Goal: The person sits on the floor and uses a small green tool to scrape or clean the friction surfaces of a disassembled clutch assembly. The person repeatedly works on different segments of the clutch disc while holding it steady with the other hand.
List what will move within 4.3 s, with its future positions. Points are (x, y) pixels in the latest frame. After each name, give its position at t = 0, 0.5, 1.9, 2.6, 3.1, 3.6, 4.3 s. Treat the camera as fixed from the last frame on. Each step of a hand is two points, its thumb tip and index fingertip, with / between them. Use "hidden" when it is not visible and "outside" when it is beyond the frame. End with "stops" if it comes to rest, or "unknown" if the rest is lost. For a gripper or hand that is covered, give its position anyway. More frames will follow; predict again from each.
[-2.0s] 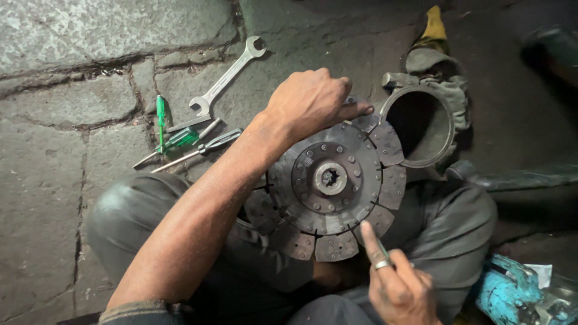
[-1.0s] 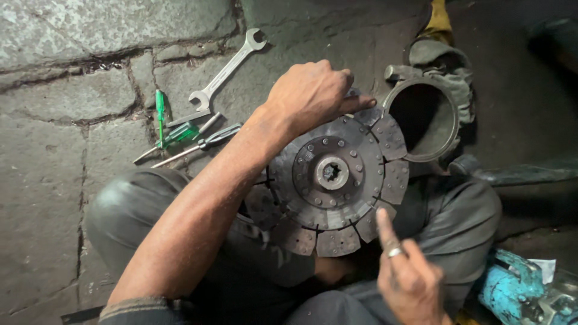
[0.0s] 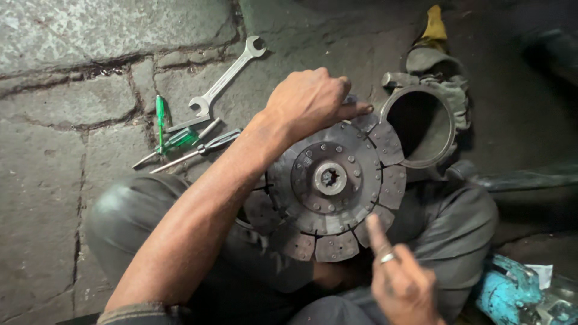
green utility knife: hidden hidden (380, 246) (387, 240) (394, 233) (385, 234) (380, 237)
right hand: (387, 249)/(376, 221) (386, 250)/(375, 217) (382, 254)/(366, 218) (389, 246)/(369, 217) (387, 248)/(371, 212) (386, 252)/(366, 215) (384, 249)/(364, 213)

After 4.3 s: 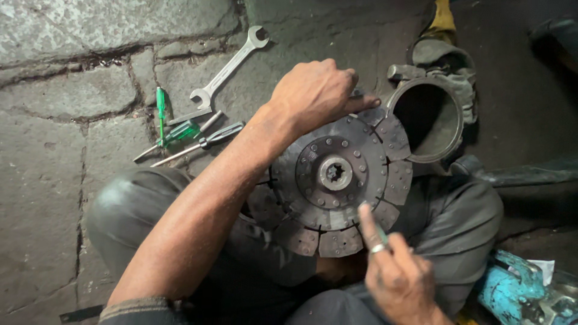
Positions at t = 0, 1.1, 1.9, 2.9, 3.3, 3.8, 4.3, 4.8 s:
segmented metal clutch disc: (335, 172) (335, 173) (335, 175) (334, 175) (333, 174) (335, 171) (334, 176) (328, 191)
green utility knife: (382, 235) (386, 229) (388, 234) (390, 228) (390, 231) (388, 233) (393, 242) (386, 244)
left hand: (375, 105)/(336, 97) (377, 105)/(337, 97) (377, 104)/(339, 95) (377, 103)/(339, 96) (376, 104)/(339, 96) (376, 105)/(337, 97) (382, 114)/(347, 106) (387, 141)/(349, 122)
right hand: (386, 247)/(367, 211) (383, 244)/(367, 209) (389, 248)/(371, 211) (385, 247)/(368, 210) (387, 248)/(373, 213) (391, 250)/(375, 215) (395, 255)/(380, 224) (391, 257)/(372, 224)

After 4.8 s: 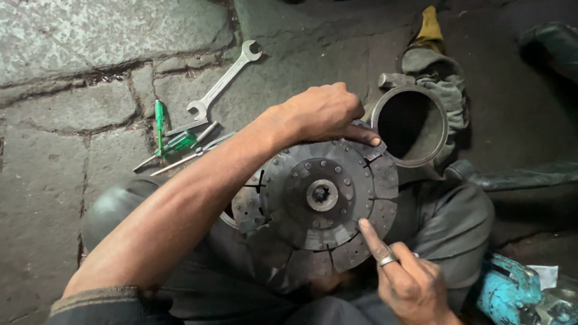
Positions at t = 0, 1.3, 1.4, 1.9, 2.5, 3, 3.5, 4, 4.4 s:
green utility knife: (379, 246) (380, 245) (374, 247) (368, 250) (382, 240) (377, 240) (370, 241) (369, 245) (368, 246)
right hand: (385, 258)/(364, 226) (377, 261)/(364, 228) (377, 262)/(363, 228) (375, 265)/(359, 231) (379, 257)/(363, 222) (374, 259)/(360, 223) (377, 257)/(358, 221) (369, 262)/(355, 221) (375, 261)/(360, 226)

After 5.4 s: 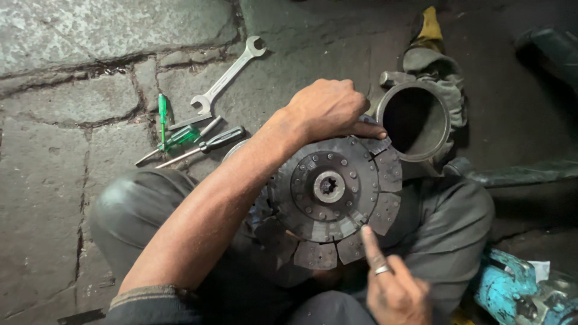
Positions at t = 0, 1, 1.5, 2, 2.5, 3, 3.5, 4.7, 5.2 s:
segmented metal clutch disc: (329, 187) (326, 199) (326, 189) (323, 189) (334, 196) (329, 187) (339, 161) (334, 156) (330, 157)
green utility knife: (377, 252) (396, 257) (380, 240) (388, 229) (379, 245) (383, 245) (386, 218) (383, 222) (376, 223)
left hand: (384, 137)/(344, 120) (390, 159)/(361, 133) (389, 151)/(361, 108) (371, 109)/(333, 117) (396, 128)/(354, 128) (407, 117)/(361, 110) (402, 77)/(371, 56) (321, 70)/(301, 78) (319, 69)/(300, 78)
right hand: (382, 260)/(370, 228) (401, 268)/(394, 238) (386, 252)/(367, 220) (395, 245)/(372, 214) (384, 261)/(363, 232) (388, 250)/(390, 225) (386, 230)/(389, 201) (388, 229)/(371, 197) (383, 230)/(368, 200)

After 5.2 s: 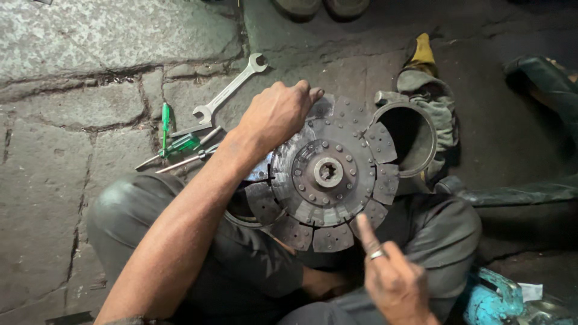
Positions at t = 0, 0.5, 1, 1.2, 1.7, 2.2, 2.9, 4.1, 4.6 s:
green utility knife: (372, 239) (379, 233) (383, 228) (380, 231) (385, 229) (382, 231) (380, 232) (375, 229) (369, 231)

